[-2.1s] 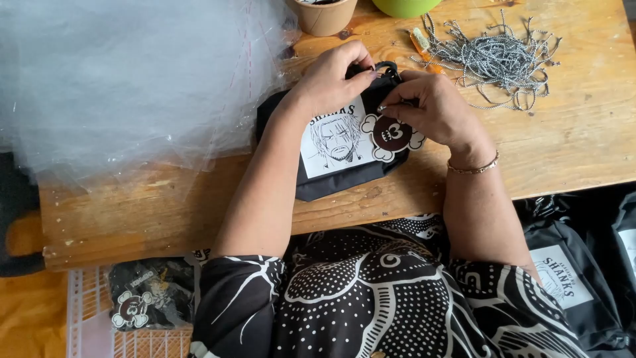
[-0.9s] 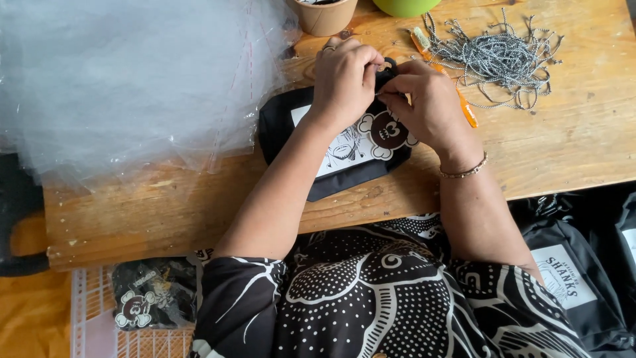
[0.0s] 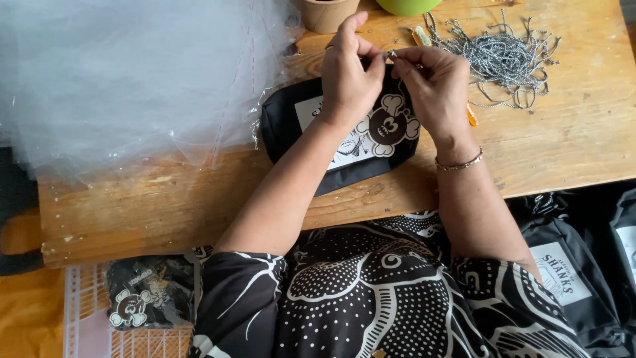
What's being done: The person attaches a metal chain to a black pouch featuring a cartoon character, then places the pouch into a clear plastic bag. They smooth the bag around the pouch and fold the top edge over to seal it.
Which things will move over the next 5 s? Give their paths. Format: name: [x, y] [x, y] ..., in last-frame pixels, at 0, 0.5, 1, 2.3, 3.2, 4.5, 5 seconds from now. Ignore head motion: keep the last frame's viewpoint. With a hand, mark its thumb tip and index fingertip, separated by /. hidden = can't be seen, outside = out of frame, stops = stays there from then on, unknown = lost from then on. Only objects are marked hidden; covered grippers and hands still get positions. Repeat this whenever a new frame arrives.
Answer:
skull-and-crossbones tag with metal chain: [388, 126] [387, 128] [386, 128] [389, 130] [392, 136] [395, 136] [391, 142]
left hand: [378, 54]/[364, 16] [380, 56]/[360, 22] [379, 58]/[361, 26] [380, 58]/[367, 31] [381, 72]/[368, 45] [379, 74]/[381, 81] [376, 87]/[383, 70]
right hand: [396, 62]/[392, 58] [385, 62]/[394, 71] [393, 64]/[393, 65] [389, 64]/[388, 60] [390, 73]/[390, 73] [389, 68]/[391, 69] [382, 80]/[389, 78]

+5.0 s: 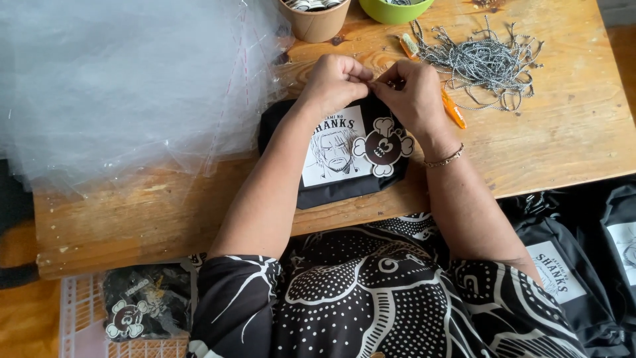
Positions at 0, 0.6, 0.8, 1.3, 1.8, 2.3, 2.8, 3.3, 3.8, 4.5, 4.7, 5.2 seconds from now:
skull-and-crossbones tag with metal chain: [383, 147] [383, 148] [382, 148] [381, 144] [380, 137] [379, 135] [379, 132] stops
left hand: [366, 94]/[373, 77] [370, 86]/[370, 71] [363, 89]/[368, 70] [355, 74]/[351, 57] [361, 65]/[359, 47] [368, 73]/[370, 53] [385, 66]/[375, 61] [379, 65]/[370, 63] [374, 64]/[377, 72] [377, 69]/[371, 77] [380, 63]/[367, 75] [369, 71]/[384, 59]
right hand: [372, 87]/[378, 85] [370, 87]/[383, 92] [371, 86]/[382, 92] [371, 86]/[380, 90] [391, 73]/[375, 70] [375, 74]/[363, 70] [386, 72]/[375, 75] [380, 70]/[373, 80] [390, 69]/[391, 79] [385, 60]/[383, 82] [385, 62]/[382, 79] [372, 88]/[376, 80]

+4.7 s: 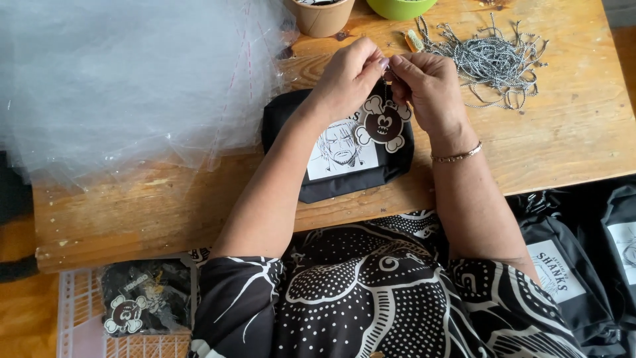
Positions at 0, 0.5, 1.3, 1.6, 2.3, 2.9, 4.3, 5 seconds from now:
skull-and-crossbones tag with metal chain: [384, 124] [384, 125] [386, 126] [387, 125] [387, 119] [387, 118] [395, 132] [386, 130]
left hand: [386, 59]/[372, 71] [373, 67]/[389, 55] [388, 72]/[391, 68] [383, 76]/[386, 62] [398, 80]/[401, 76] [390, 69]/[387, 70] [378, 78]/[386, 75] [378, 71]/[379, 60]
right hand: [391, 58]/[387, 75] [377, 84]/[381, 76] [384, 74]/[384, 78] [379, 81]/[387, 79] [397, 64]/[409, 66] [395, 87]/[391, 71] [377, 86]/[386, 74] [380, 84]/[386, 84]

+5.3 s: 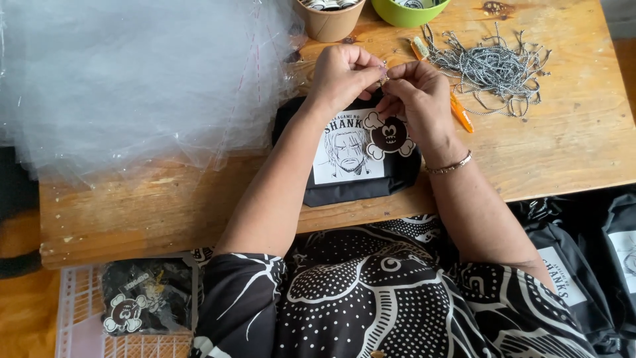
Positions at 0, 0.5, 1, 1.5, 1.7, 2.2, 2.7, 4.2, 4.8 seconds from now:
left hand: [388, 72]/[384, 69] [390, 74]/[384, 74] [383, 79]/[372, 90] [369, 89]/[389, 86] [372, 90]/[390, 82] [379, 99]/[394, 79] [387, 80]/[390, 84] [389, 90]/[390, 83] [386, 94]/[392, 82]
right hand: [384, 85]/[390, 76] [376, 86]/[375, 92] [381, 84]/[392, 88] [374, 96]/[383, 92] [374, 92]/[385, 89] [392, 85]/[394, 82] [393, 82]/[391, 82] [389, 80]/[393, 80] [391, 80]/[396, 77]

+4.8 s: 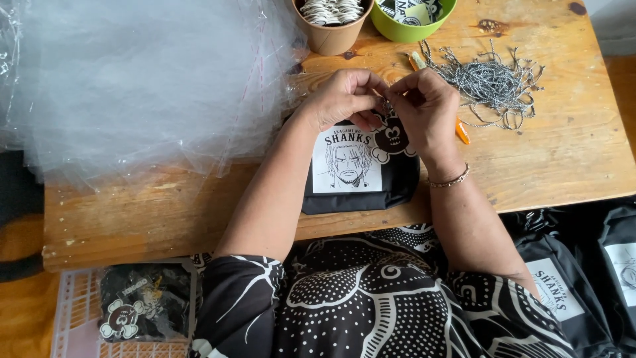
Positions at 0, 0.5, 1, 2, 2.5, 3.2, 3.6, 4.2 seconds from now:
black pouch with cartoon print: [347, 156] [346, 157] [348, 156] [348, 156] [347, 158] [349, 159] [350, 157] [366, 137]
skull-and-crossbones tag with metal chain: [393, 136] [393, 135] [393, 135] [397, 137] [394, 136] [392, 150] [396, 144] [404, 126]
left hand: [384, 106]/[390, 94] [382, 104]/[387, 98] [375, 89]/[372, 91] [408, 132]/[390, 128] [387, 148]/[377, 104] [361, 141]/[366, 120] [359, 123]/[352, 109] [376, 93]/[375, 84]
right hand: [390, 92]/[394, 90] [390, 95]/[395, 91] [382, 116]/[390, 114] [409, 99]/[411, 100] [396, 130]/[391, 113] [394, 140]/[391, 118] [406, 140]/[407, 109] [407, 102]/[410, 81]

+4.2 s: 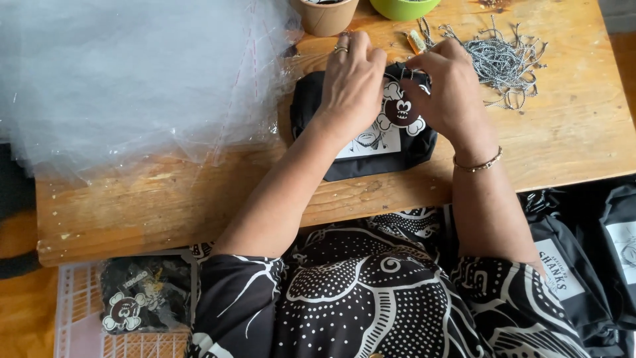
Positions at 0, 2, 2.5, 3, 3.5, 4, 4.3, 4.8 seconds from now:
black-and-white logo sticker: hidden hidden hidden hidden [371, 99] [367, 149] [371, 154] [371, 154]
left hand: [373, 74]/[372, 66] [411, 125]/[387, 80] [410, 125]/[385, 81] [409, 122]/[387, 80] [322, 57]/[356, 77] [348, 63]/[360, 79] [353, 66]/[360, 85] [375, 84]/[370, 82]

